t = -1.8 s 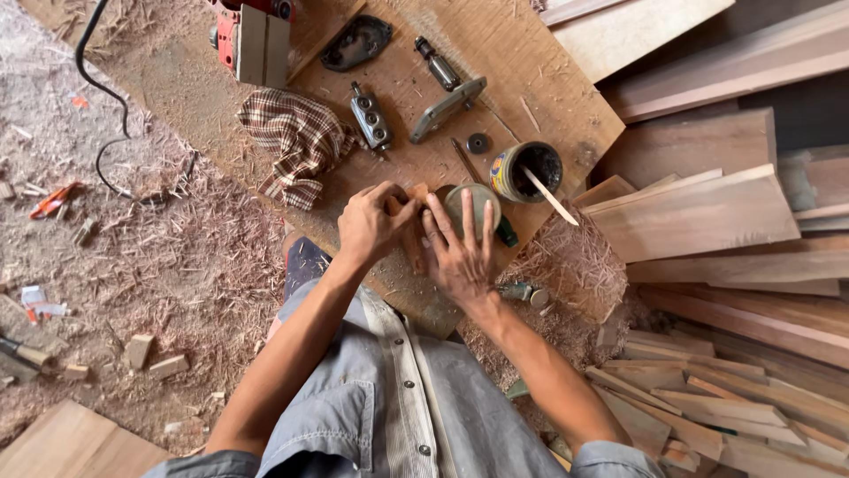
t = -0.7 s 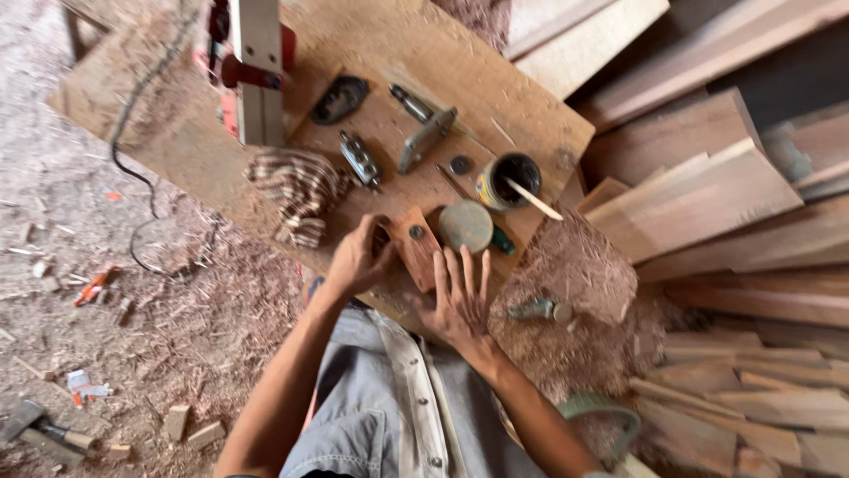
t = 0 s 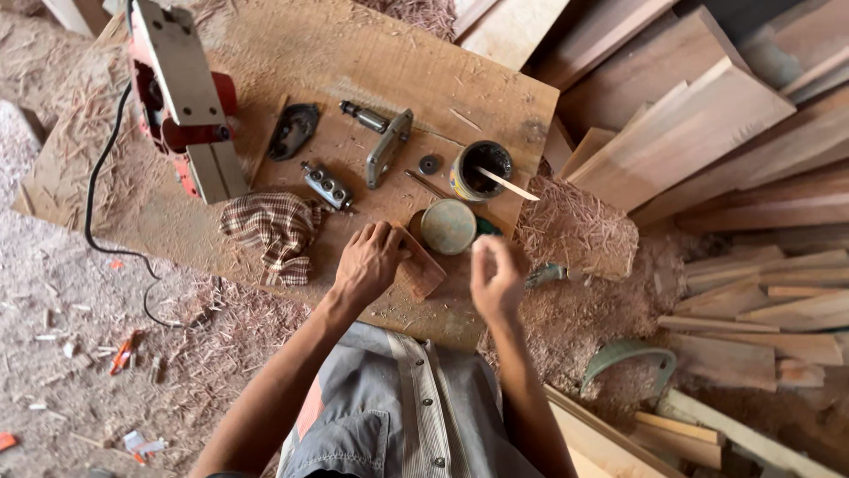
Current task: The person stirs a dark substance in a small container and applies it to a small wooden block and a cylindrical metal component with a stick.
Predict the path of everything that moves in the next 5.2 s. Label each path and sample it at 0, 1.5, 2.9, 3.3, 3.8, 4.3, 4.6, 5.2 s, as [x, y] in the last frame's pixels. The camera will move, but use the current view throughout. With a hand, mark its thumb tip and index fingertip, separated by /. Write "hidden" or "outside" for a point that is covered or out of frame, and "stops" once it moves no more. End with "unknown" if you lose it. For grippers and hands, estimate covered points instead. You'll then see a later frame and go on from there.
small metal ball bearing: hidden [404, 247] [454, 270] [467, 281] [484, 291] [492, 291] stops
left hand: [408, 249]/[400, 236] [394, 246]/[404, 253] [460, 282]/[449, 262] [479, 292]/[470, 268] [495, 313]/[491, 279] [502, 309]/[488, 273] [512, 311]/[496, 276] [497, 311]/[507, 283]
right hand: [479, 245]/[480, 242] [503, 208]/[499, 209] [473, 275]/[457, 257] [492, 281]/[478, 274] [485, 296]/[480, 294] [497, 287]/[496, 280] [499, 286]/[498, 283] [489, 302]/[483, 282]

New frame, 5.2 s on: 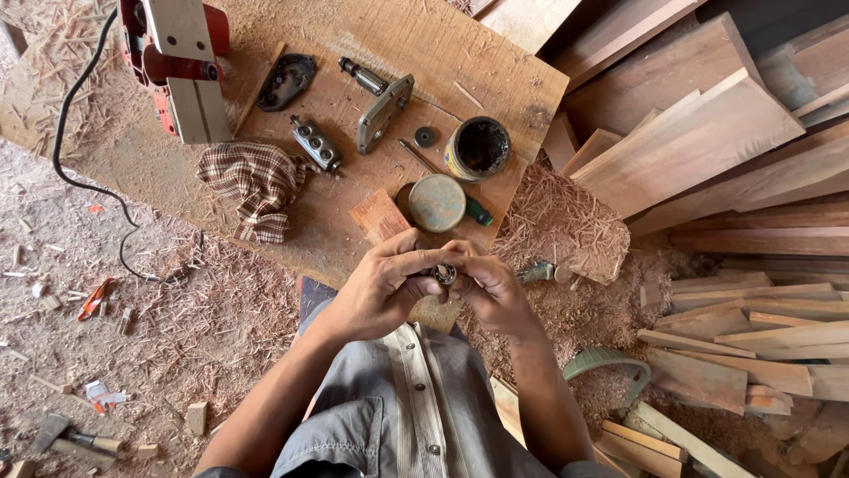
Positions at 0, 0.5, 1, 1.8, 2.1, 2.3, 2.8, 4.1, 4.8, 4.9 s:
small metal ball bearing: [444, 274] [440, 272] [439, 284] [454, 293] [454, 295] [455, 287] [453, 295] [414, 245] [429, 266] [434, 266]
left hand: [442, 288]/[456, 258] [443, 293]/[445, 252] [441, 304]/[452, 265] [462, 320]/[467, 277] [465, 322]/[461, 276] [471, 312]/[460, 266] [462, 323]/[466, 282] [413, 254]/[417, 228] [430, 275]/[433, 233] [436, 275]/[441, 238]
right hand: [446, 282]/[438, 259] [441, 286]/[436, 282] [438, 299]/[435, 284] [459, 288]/[450, 280] [458, 285]/[457, 285] [456, 285]/[461, 280] [458, 289]/[448, 285] [483, 261]/[477, 266] [431, 297]/[439, 257] [432, 290]/[440, 256]

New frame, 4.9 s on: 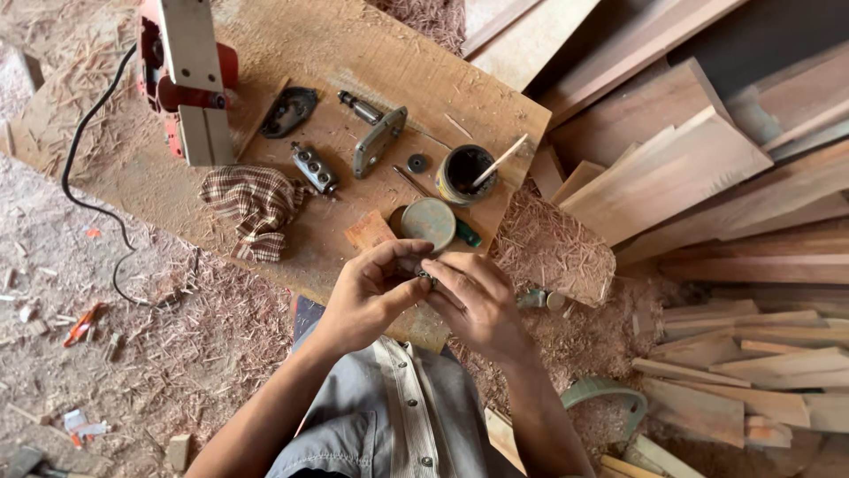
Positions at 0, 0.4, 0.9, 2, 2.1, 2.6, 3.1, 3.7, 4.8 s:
small metal ball bearing: [424, 275] [438, 292] [443, 282] [436, 291] [437, 303] [431, 315] [436, 314] [440, 302] [439, 266]
left hand: [425, 283]/[431, 248] [428, 292]/[420, 259] [432, 280]/[414, 249] [420, 289]/[419, 250] [420, 305]/[424, 261] [414, 319]/[423, 268] [414, 315]/[425, 261] [422, 306]/[430, 249] [430, 274]/[420, 220]
right hand: [423, 298]/[430, 265] [436, 296]/[424, 276] [431, 296]/[442, 268] [421, 307]/[421, 283] [433, 308]/[422, 296] [432, 318]/[413, 307] [433, 323]/[416, 305] [436, 318]/[423, 289] [444, 314]/[452, 255]

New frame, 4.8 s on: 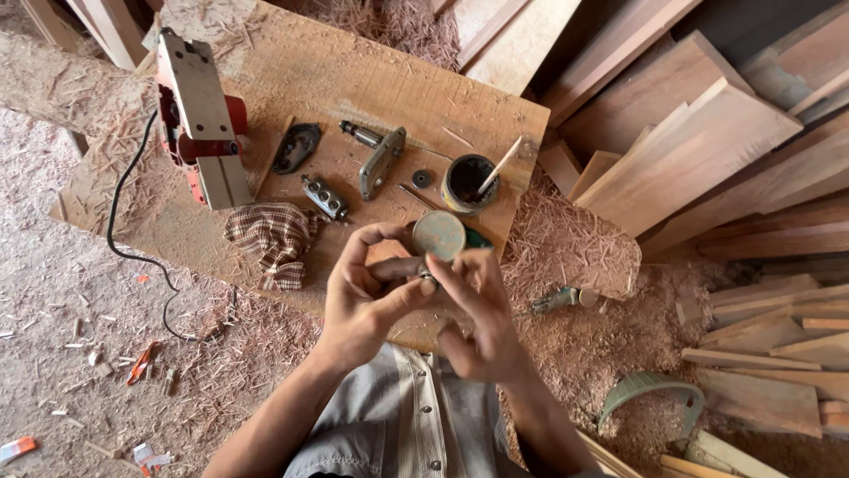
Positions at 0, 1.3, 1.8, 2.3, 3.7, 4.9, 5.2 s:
small metal ball bearing: [427, 276] [426, 262] [408, 252] [412, 255] [398, 265] [360, 240] [339, 233]
left hand: [418, 284]/[404, 234] [418, 273]/[396, 222] [402, 260]/[377, 211] [404, 267]/[382, 215] [396, 272]/[370, 230] [353, 249]/[336, 210] [335, 239]/[319, 194]
right hand: [441, 322]/[435, 264] [433, 305]/[433, 251] [425, 305]/[422, 251] [428, 295]/[420, 245] [418, 299]/[411, 259] [365, 272]/[367, 211] [351, 283]/[349, 214]

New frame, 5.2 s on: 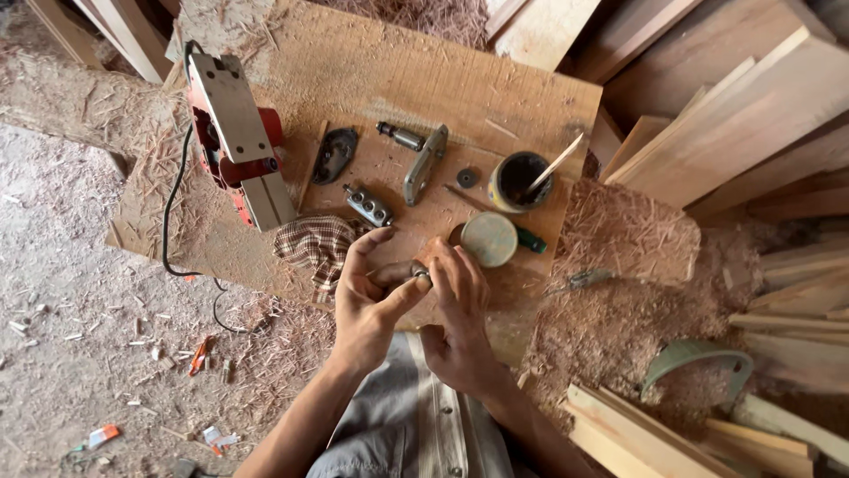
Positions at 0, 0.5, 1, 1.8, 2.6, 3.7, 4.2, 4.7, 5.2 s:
small metal ball bearing: [421, 274] [423, 282] [442, 294] [451, 299] [456, 308] [465, 305] [493, 277] [452, 297] [429, 304]
left hand: [419, 281]/[391, 230] [411, 290]/[396, 240] [434, 301]/[419, 243] [412, 290]/[419, 247] [440, 314]/[439, 259] [433, 315]/[425, 255] [430, 307]/[428, 255] [426, 293]/[424, 254] [417, 299]/[418, 272]
right hand: [435, 320]/[436, 259] [420, 296]/[434, 246] [434, 297]/[450, 247] [438, 319]/[458, 283] [446, 321]/[467, 298] [453, 316]/[474, 295] [495, 298]/[479, 281] [454, 301]/[464, 288] [447, 305]/[430, 291]

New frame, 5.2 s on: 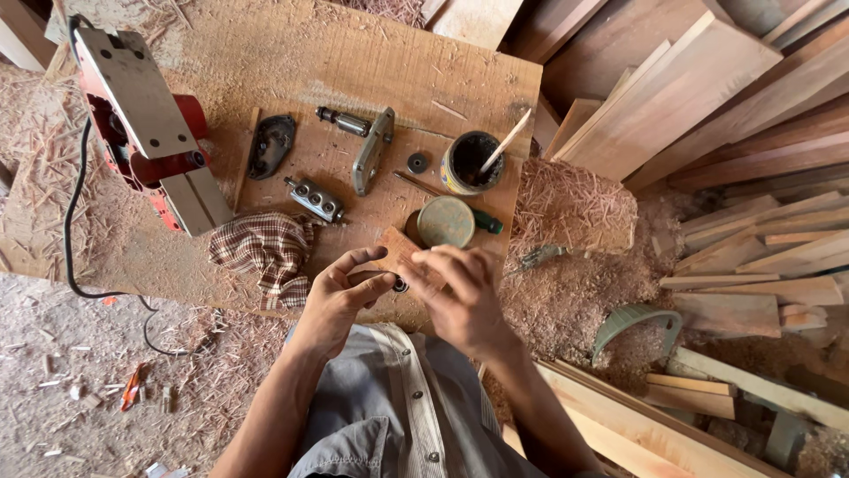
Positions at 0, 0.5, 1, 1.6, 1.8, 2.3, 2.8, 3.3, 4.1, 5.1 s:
small metal ball bearing: [399, 284] [384, 279] [384, 271] [387, 272] [389, 269] [410, 245] [434, 209] stops
thin pale wooden stick: [505, 141] [509, 143] [494, 150] [490, 128] [490, 127] [480, 129] [476, 127] [469, 137] stops
left hand: [388, 280]/[384, 253] [371, 276]/[370, 253] [371, 268]/[370, 246] [379, 265]/[374, 253] [381, 262]/[377, 250] [406, 235]/[394, 207] [431, 207]/[420, 149] [428, 207]/[417, 152] stops
right hand: [418, 282]/[401, 269] [516, 129]/[518, 139] [500, 155]/[503, 152] [481, 141]/[488, 143] [481, 141]/[484, 144] [470, 144]/[473, 144] [468, 146]/[470, 141] [466, 154]/[466, 149] [471, 154]/[472, 152] [473, 156]/[470, 158]

